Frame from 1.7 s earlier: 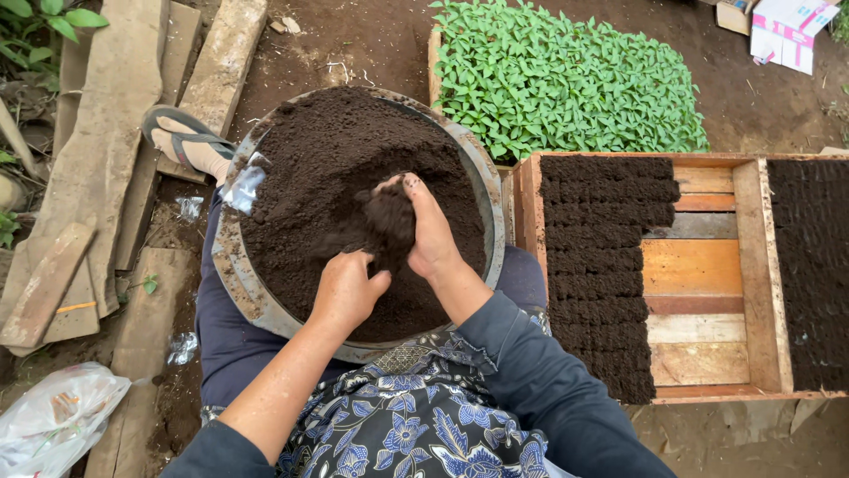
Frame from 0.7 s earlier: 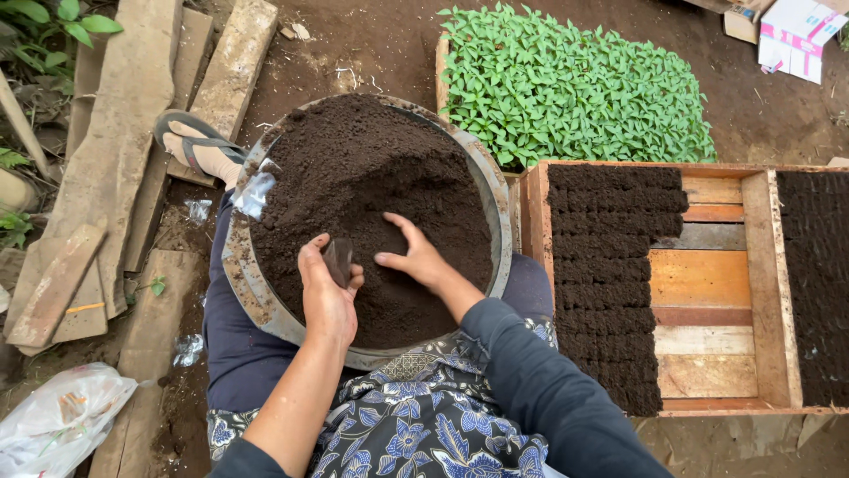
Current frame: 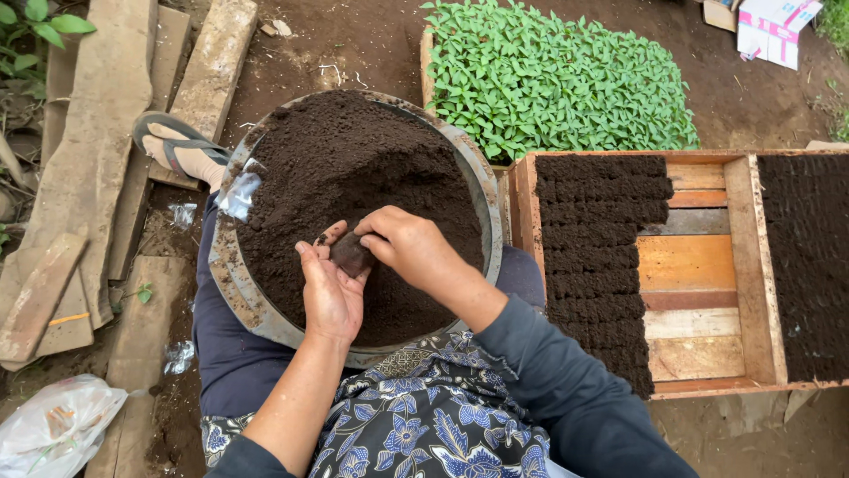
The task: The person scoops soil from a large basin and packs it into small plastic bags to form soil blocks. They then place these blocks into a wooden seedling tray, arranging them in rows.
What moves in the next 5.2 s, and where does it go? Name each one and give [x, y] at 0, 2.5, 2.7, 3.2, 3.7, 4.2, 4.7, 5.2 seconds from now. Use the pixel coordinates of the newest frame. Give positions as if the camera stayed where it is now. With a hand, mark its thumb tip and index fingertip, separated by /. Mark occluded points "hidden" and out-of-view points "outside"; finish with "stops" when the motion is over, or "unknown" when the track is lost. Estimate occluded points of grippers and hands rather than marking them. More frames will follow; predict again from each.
small plastic bag: hidden [157, 203] [321, 268] [381, 289] [359, 265] [343, 282] [360, 266] [346, 274]
left hand: [294, 245]/[342, 226] [157, 205]/[159, 226] [295, 262]/[293, 250] [392, 287]/[369, 271] [343, 265]/[344, 265] [351, 284]/[352, 269] [387, 276]/[368, 268] [313, 266]/[335, 251]
right hand: [363, 241]/[358, 232] [560, 206]/[569, 187] [460, 240]/[455, 218] [386, 285]/[384, 283] [401, 251]/[403, 235] [380, 192]/[352, 196] [390, 274]/[381, 255] [362, 289]/[363, 245]

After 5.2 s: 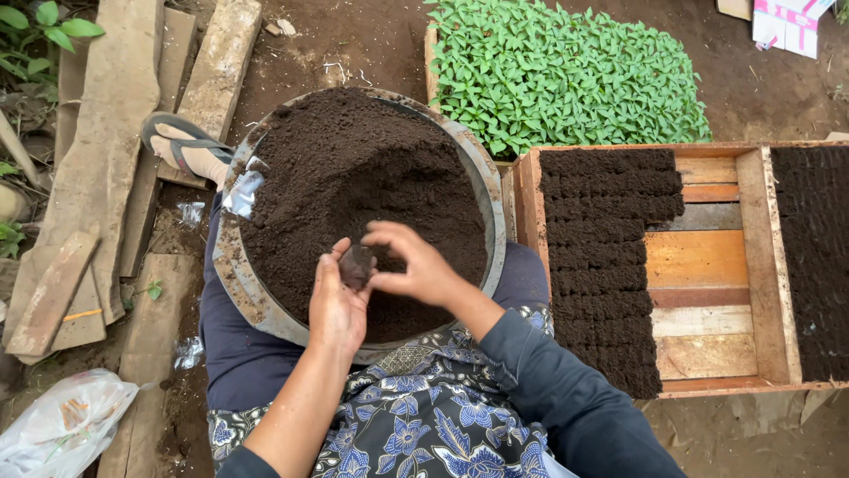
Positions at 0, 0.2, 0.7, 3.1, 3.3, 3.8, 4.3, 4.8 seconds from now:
small plastic bag: [356, 266] [331, 270] [334, 258] hidden hidden hidden hidden hidden
small plastic bag: hidden hidden hidden hidden [301, 247] [382, 291] [393, 272] [356, 262]
left hand: [324, 258]/[345, 243] [292, 256]/[319, 240] [279, 256]/[326, 242] [181, 192]/[186, 181] [288, 240]/[294, 229] [366, 283]/[376, 279] [396, 286]/[380, 276] [345, 267]/[345, 264]
right hand: [372, 280]/[372, 238] [376, 262]/[380, 213] [355, 258]/[341, 233] [570, 224]/[585, 200] [466, 240]/[465, 211] [382, 280]/[379, 274] [389, 277]/[394, 273] [406, 233]/[413, 222]

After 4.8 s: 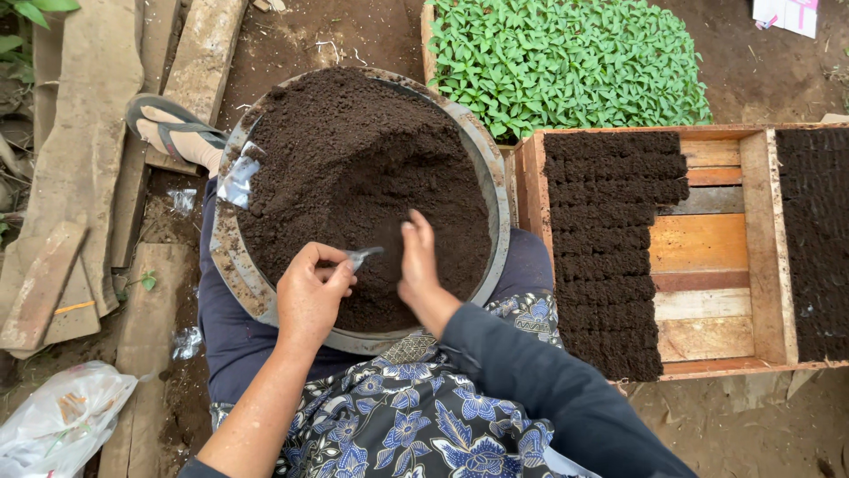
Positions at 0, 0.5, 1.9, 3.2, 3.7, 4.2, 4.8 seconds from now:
small plastic bag: [358, 258] [367, 268] [341, 259] [671, 225] [649, 220] hidden hidden
left hand: [347, 263]/[347, 259] [378, 269]/[370, 263] [278, 254]/[334, 243] [279, 233]/[284, 214] unknown
right hand: [407, 225]/[414, 213] [388, 170]/[366, 175] [359, 257]/[346, 228] [666, 224]/[674, 219] [652, 216]/[652, 209] [562, 206]/[565, 183] [352, 291]/[351, 274]

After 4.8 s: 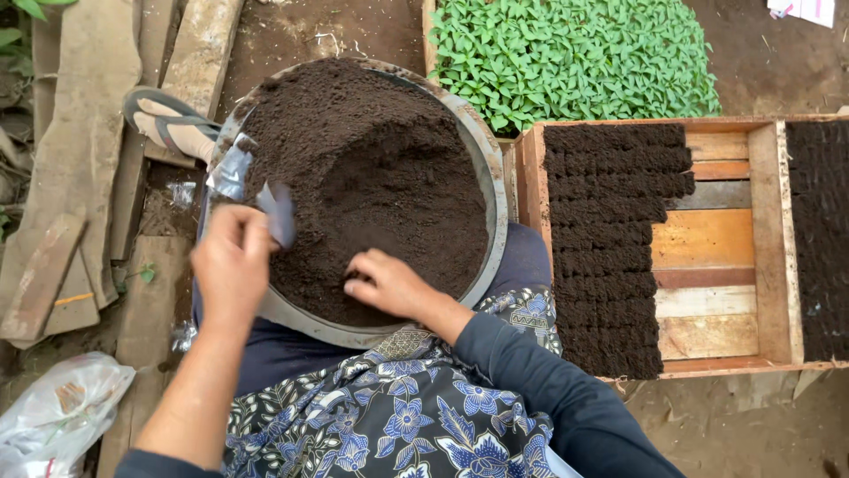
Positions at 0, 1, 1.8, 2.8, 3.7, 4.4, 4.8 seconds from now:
small plastic bag: [276, 212] [373, 293] [333, 239] [366, 242] [313, 243] [369, 227] [542, 207]
left hand: [258, 216]/[259, 223] [384, 273]/[365, 274] [323, 252]/[321, 246] [379, 238]/[371, 212] [259, 232]/[302, 221] [306, 221]/[353, 199] [378, 283]/[388, 252]
right hand: [347, 290]/[346, 273] [375, 273]/[368, 286] [391, 201]/[399, 188] [391, 259]/[390, 243] [333, 240]/[323, 206] [362, 247]/[358, 206] [536, 215]/[541, 194]

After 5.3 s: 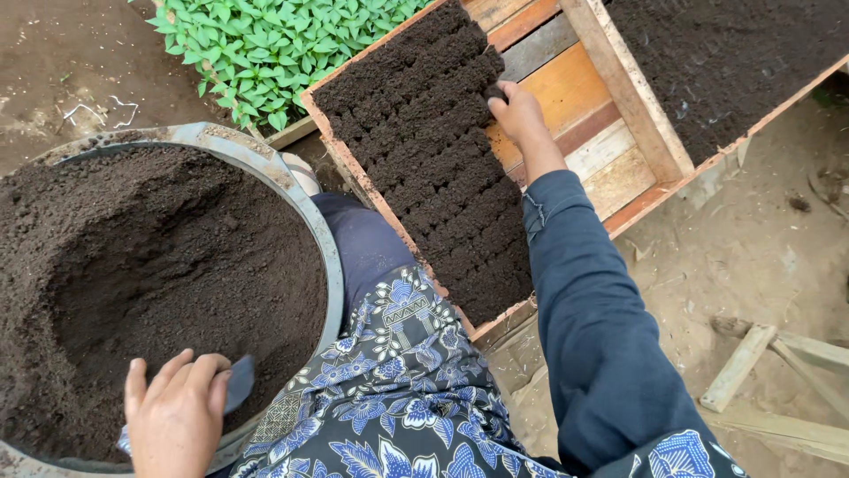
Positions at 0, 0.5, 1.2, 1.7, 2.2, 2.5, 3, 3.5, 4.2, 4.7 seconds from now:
small plastic bag: [237, 382] [270, 346] [234, 355] [198, 368] [165, 375] [167, 389] [178, 363] [168, 352] [114, 394] [132, 379]
left hand: [224, 377]/[225, 374] [253, 352]/[240, 335] [228, 363]/[229, 359] [179, 381]/[186, 383] [160, 387]/[157, 381] [158, 405]/[156, 382] [195, 353]/[193, 371] [135, 374]/[135, 342] [35, 432]/[90, 377] [63, 415]/[118, 348]
right hand: [493, 100]/[496, 85] [483, 97]/[496, 83] [234, 350]/[231, 349] [208, 354]/[211, 351] [260, 253]/[258, 237] [171, 290]/[183, 297] [90, 318]/[88, 323] [185, 361]/[181, 337] [125, 386]/[100, 348] [123, 366]/[104, 359]

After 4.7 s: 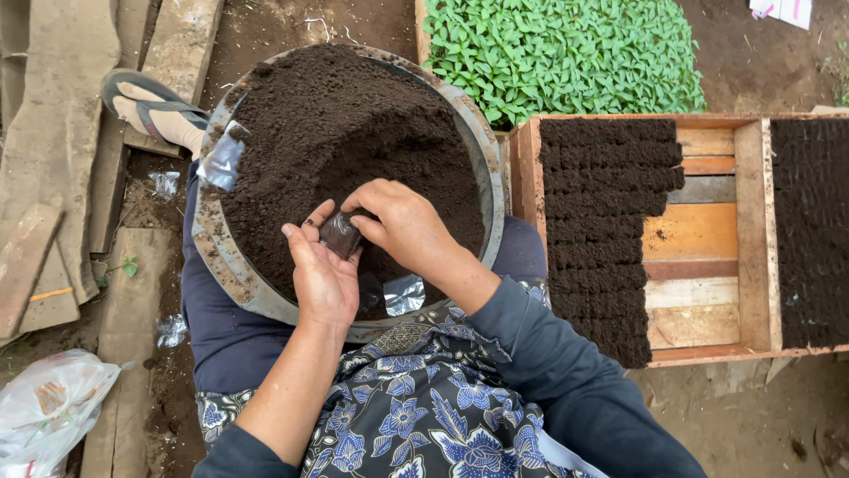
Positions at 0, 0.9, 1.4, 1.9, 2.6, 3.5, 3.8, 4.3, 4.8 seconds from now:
small plastic bag: [340, 235] [669, 197] [655, 197] hidden hidden hidden hidden hidden hidden
small plastic bag: [370, 292] [370, 292] [405, 232] [422, 246] [385, 277] [350, 251] [339, 257] [345, 262] [334, 258]
left hand: [283, 228]/[330, 206] [343, 281]/[365, 247] [381, 235]/[379, 233] [399, 246]/[400, 242] [390, 267]/[369, 267] [330, 254]/[327, 249] [315, 251]/[329, 245] [341, 265]/[346, 248] [381, 243]/[356, 272]
right hand: [350, 221]/[344, 207] [666, 199]/[677, 187] [662, 198]/[661, 190] [642, 196]/[673, 181] [384, 270]/[381, 277] [421, 173]/[425, 155] [371, 179]/[367, 172] [372, 167]/[342, 179] [372, 178]/[343, 191]

